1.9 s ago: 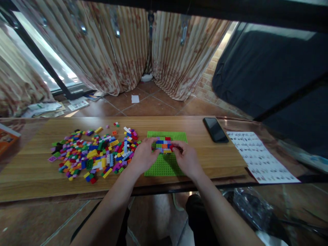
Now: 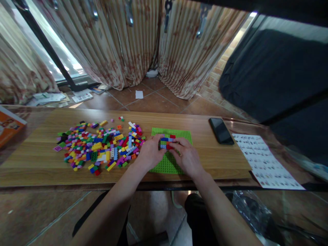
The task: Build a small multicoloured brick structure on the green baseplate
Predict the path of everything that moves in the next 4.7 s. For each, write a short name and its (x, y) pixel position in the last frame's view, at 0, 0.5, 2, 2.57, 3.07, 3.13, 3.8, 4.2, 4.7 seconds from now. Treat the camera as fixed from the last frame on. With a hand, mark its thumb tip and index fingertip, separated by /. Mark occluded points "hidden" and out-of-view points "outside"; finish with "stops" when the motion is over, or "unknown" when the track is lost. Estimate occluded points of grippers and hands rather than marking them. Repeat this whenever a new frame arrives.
left hand: (164, 149)/(165, 138) (164, 147)/(164, 137) (166, 144)/(161, 138) (157, 131)/(158, 127) (154, 133)/(159, 129) (152, 132)/(158, 128) (144, 130)/(150, 127) (146, 134)/(151, 132) (164, 143)/(171, 141)
right hand: (170, 150)/(166, 147) (174, 146)/(172, 141) (172, 145)/(174, 140) (171, 140)/(169, 138) (130, 161)/(128, 159) (127, 164)/(124, 162) (102, 180)/(99, 175) (118, 164)/(113, 159) unknown

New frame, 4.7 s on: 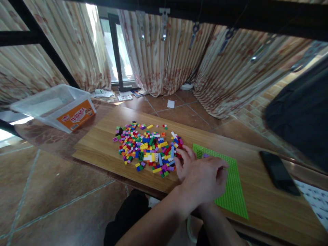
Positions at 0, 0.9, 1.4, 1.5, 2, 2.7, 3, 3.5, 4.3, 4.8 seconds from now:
small orange brick: hidden hidden (191, 157) (211, 159) (224, 173) (221, 172) stops
left hand: (221, 166)/(229, 167) (226, 178)/(242, 183) (217, 156)/(223, 157) (192, 139)/(193, 138) (203, 160)/(203, 157) (204, 163)/(203, 159) (205, 164)/(203, 160) stops

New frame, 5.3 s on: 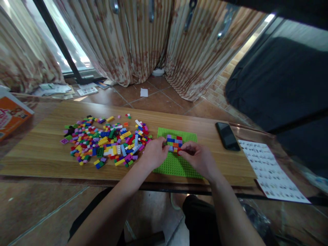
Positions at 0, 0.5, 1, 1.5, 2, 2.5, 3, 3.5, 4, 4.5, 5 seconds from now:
red brick: (179, 150) (180, 147) (178, 144) (173, 145) (177, 147) (176, 147) (177, 148) stops
left hand: (168, 146)/(168, 144) (167, 146)/(167, 144) (179, 144)/(180, 147) (173, 148)/(177, 149) (166, 142)/(167, 140) (170, 146)/(168, 141) (172, 146)/(168, 142) (172, 147)/(168, 143) (172, 146)/(168, 143) (169, 141)/(169, 142) (169, 143)/(169, 143)
right hand: (178, 152)/(180, 152) (180, 148)/(179, 147) (178, 148)/(177, 147) (174, 150)/(173, 147) (179, 150)/(177, 147) (177, 150)/(175, 147) (179, 145)/(181, 148) (176, 146)/(180, 148) (176, 147)/(180, 147) (182, 140)/(182, 148) (183, 142)/(181, 145)

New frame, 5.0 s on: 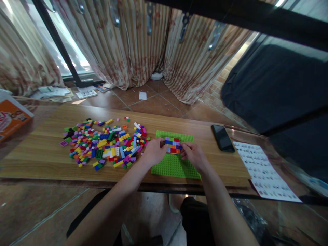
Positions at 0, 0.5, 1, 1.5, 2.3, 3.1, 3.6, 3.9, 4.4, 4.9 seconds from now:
small purple brick: hidden hidden hidden hidden hidden hidden hidden hidden (133, 160) (167, 135)
left hand: (166, 145)/(166, 145) (167, 145)/(166, 146) (167, 145)/(166, 145) (167, 145)/(166, 146) (167, 145)/(165, 146) (169, 147)/(169, 148) (152, 131)/(154, 131) (125, 119)/(125, 118) (117, 120)/(117, 120) (135, 128)/(137, 129)
right hand: (180, 144)/(178, 147) (180, 146)/(178, 147) (178, 145)/(180, 147) (177, 145)/(180, 148) (179, 141)/(180, 149) (184, 138)/(181, 148) (187, 137)/(183, 140) (145, 159)/(141, 158) (132, 163)/(130, 162) (167, 137)/(167, 134)

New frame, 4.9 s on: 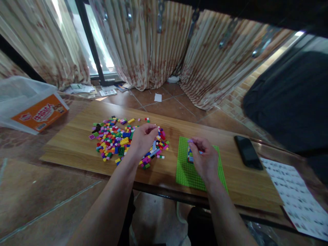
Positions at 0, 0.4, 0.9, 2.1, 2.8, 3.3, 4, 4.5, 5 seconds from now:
small purple brick: (190, 141) (203, 146) (211, 148) (206, 146) (205, 149) (206, 149) (202, 147) stops
left hand: (159, 130)/(160, 131) (183, 148)/(186, 149) (188, 151)/(190, 150) (187, 152)/(189, 151) (188, 152)/(188, 150) (188, 153)/(188, 152) (189, 153)/(188, 153) (187, 154)/(187, 155) (149, 133)/(149, 138)
right hand: (191, 143)/(190, 140) (204, 146)/(200, 145) (212, 147)/(208, 146) (205, 148)/(202, 146) (206, 148)/(201, 149) (206, 148)/(201, 149) (209, 146)/(204, 148) (203, 147)/(197, 149) (203, 148)/(198, 148)

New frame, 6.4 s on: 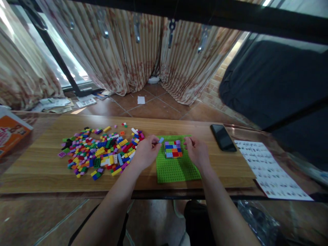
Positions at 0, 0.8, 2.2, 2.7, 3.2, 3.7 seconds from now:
long light blue brick: (161, 141) (171, 140) (171, 143) stops
left hand: (159, 144)/(160, 145) (165, 142)/(171, 139) (167, 142)/(170, 143) (166, 142)/(169, 144) (159, 139)/(162, 139) (125, 133)/(130, 126)
right hand: (186, 137)/(183, 144) (181, 139)/(176, 138) (174, 141)/(172, 141) stops

